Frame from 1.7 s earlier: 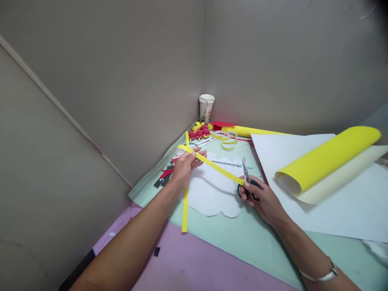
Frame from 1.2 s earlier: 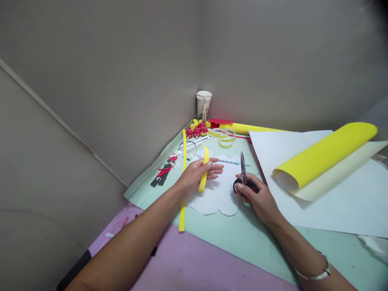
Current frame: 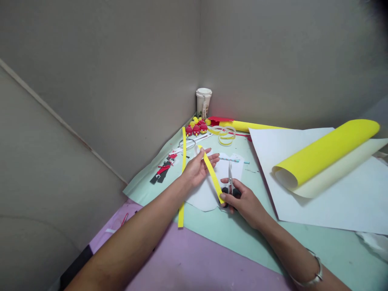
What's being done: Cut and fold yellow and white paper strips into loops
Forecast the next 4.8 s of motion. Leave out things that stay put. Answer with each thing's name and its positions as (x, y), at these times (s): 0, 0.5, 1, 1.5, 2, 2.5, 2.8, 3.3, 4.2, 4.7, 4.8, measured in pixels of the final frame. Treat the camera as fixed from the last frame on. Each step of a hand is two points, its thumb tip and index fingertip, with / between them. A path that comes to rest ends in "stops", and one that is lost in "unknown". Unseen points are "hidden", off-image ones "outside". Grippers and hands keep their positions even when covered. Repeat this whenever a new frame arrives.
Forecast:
black-handled scissors: (230, 184) (236, 180) (238, 178) (240, 178) (235, 176) (231, 175) (229, 176) (233, 174) (227, 176) (226, 178) (225, 178)
yellow paper strip with white back: (210, 169) (217, 164) (211, 163) (209, 163) (206, 157) stops
left hand: (204, 148)/(212, 150) (228, 173)/(226, 176) (220, 171)/(220, 172) (222, 177)/(222, 174) (217, 171)/(216, 167) (215, 170)/(215, 168) (213, 168)/(213, 165) stops
right hand: (221, 193)/(221, 182) (226, 187)/(226, 179) (227, 186)/(228, 177) (228, 184)/(230, 178) (240, 175)/(230, 172) (237, 177)/(230, 174) (235, 178)/(227, 176) (240, 177)/(229, 174) (232, 183)/(225, 177) stops

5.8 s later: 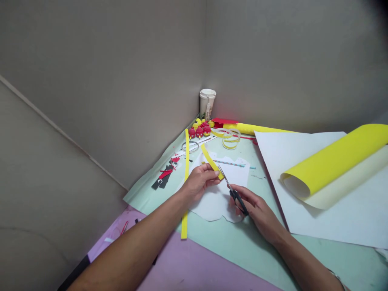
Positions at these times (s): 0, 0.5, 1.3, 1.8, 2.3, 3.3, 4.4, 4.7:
yellow paper strip with white back: (209, 159) (213, 158) (216, 158) (216, 157) (217, 158) (216, 158) (220, 159) (221, 158)
left hand: (221, 173)/(220, 169) (223, 174)/(218, 168) (224, 173)/(220, 170) (225, 173)/(221, 170) (226, 173)/(221, 169) (225, 172)/(221, 170) (229, 177)/(225, 174) (229, 177)/(225, 174)
right hand: (236, 197)/(227, 188) (234, 205)/(229, 187) (230, 205)/(229, 189) (234, 204)/(231, 189) (232, 206)/(231, 190) (234, 203)/(231, 189) (230, 206)/(232, 191) (230, 206)/(232, 191)

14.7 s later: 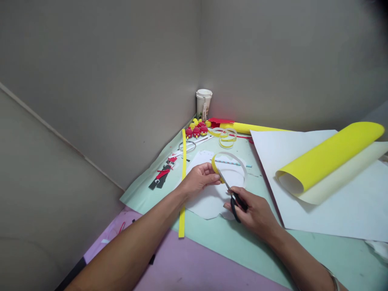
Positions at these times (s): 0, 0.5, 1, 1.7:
black-handled scissors: (230, 190) (231, 189) (241, 185) (239, 183)
left hand: (223, 178)/(220, 171) (223, 177)/(220, 171) (225, 177)/(221, 174) (228, 179)/(226, 178)
right hand: (228, 204)/(228, 194) (230, 202)/(229, 193) (234, 194)/(234, 184) (230, 196)/(233, 184)

